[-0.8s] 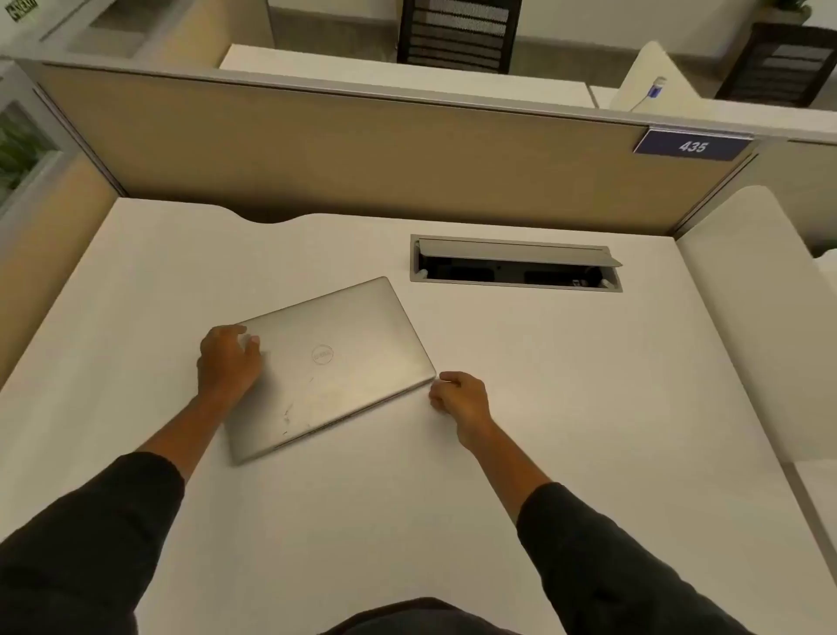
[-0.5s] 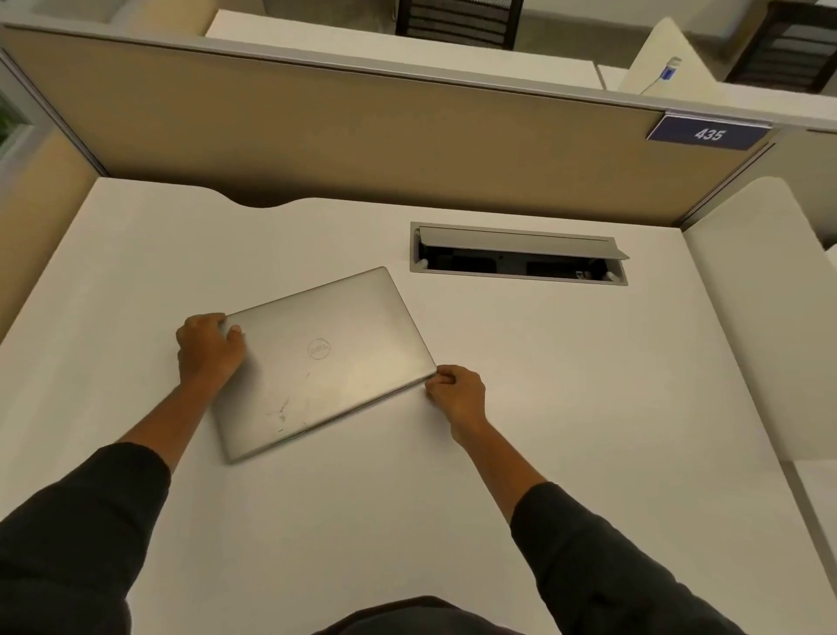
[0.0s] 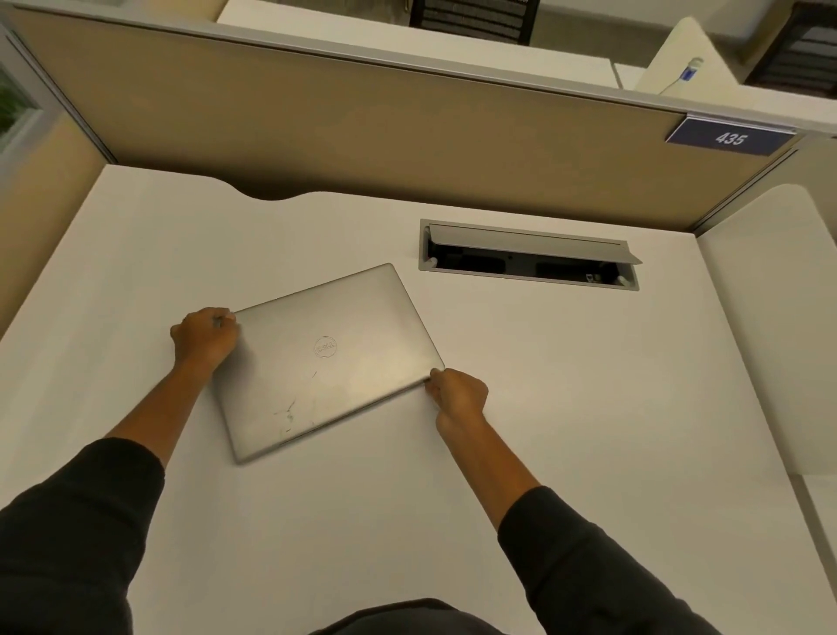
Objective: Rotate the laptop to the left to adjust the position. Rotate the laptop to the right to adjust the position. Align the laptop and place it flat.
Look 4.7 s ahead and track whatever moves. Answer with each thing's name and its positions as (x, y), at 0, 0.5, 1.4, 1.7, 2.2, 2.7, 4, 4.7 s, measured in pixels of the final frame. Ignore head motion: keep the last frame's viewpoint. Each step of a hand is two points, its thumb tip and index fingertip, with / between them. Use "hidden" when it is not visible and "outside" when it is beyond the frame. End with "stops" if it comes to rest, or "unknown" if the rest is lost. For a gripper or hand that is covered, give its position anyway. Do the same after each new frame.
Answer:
silver Dell laptop: (326, 352) (352, 362) (381, 384) (379, 384) (381, 388) (381, 386) (395, 373) (398, 375)
left hand: (228, 320)/(229, 319) (243, 374)/(246, 369) (295, 433)/(301, 439) (323, 394)/(305, 383) (316, 387)/(316, 391) (323, 413)/(319, 419) (312, 363)/(289, 368) (321, 319)/(324, 314)
right hand: (428, 384)/(439, 383) (453, 355)/(457, 339) (451, 373)/(457, 359) (445, 416)/(445, 402) (437, 402)/(452, 407) (446, 345)/(437, 358) (468, 373)/(488, 357) (481, 425)/(495, 415)

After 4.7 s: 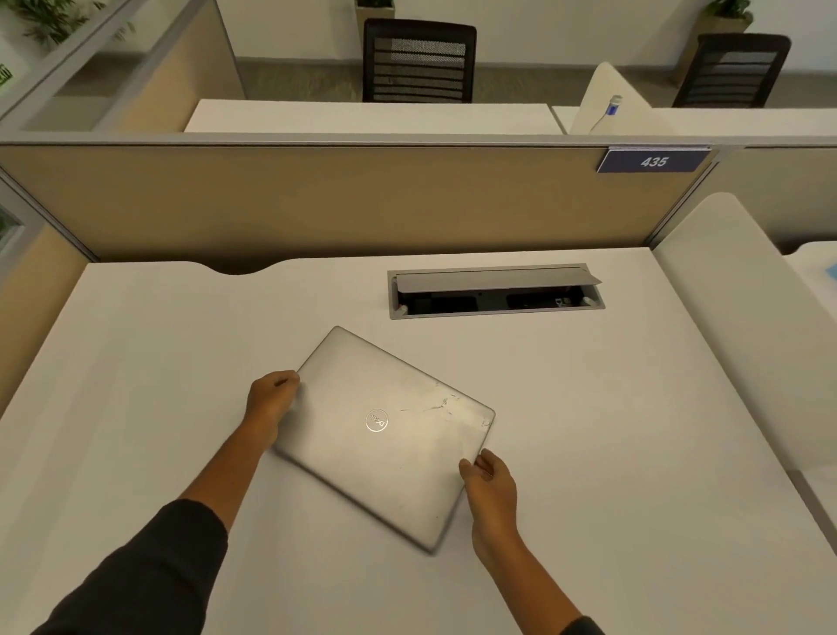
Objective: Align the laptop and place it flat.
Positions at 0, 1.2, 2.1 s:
silver Dell laptop: (378, 427) (408, 388) (408, 387)
left hand: (296, 382)/(300, 377) (257, 382)/(316, 388) (263, 379)/(317, 388)
right hand: (465, 466)/(480, 454) (491, 366)/(506, 360) (486, 365)/(503, 357)

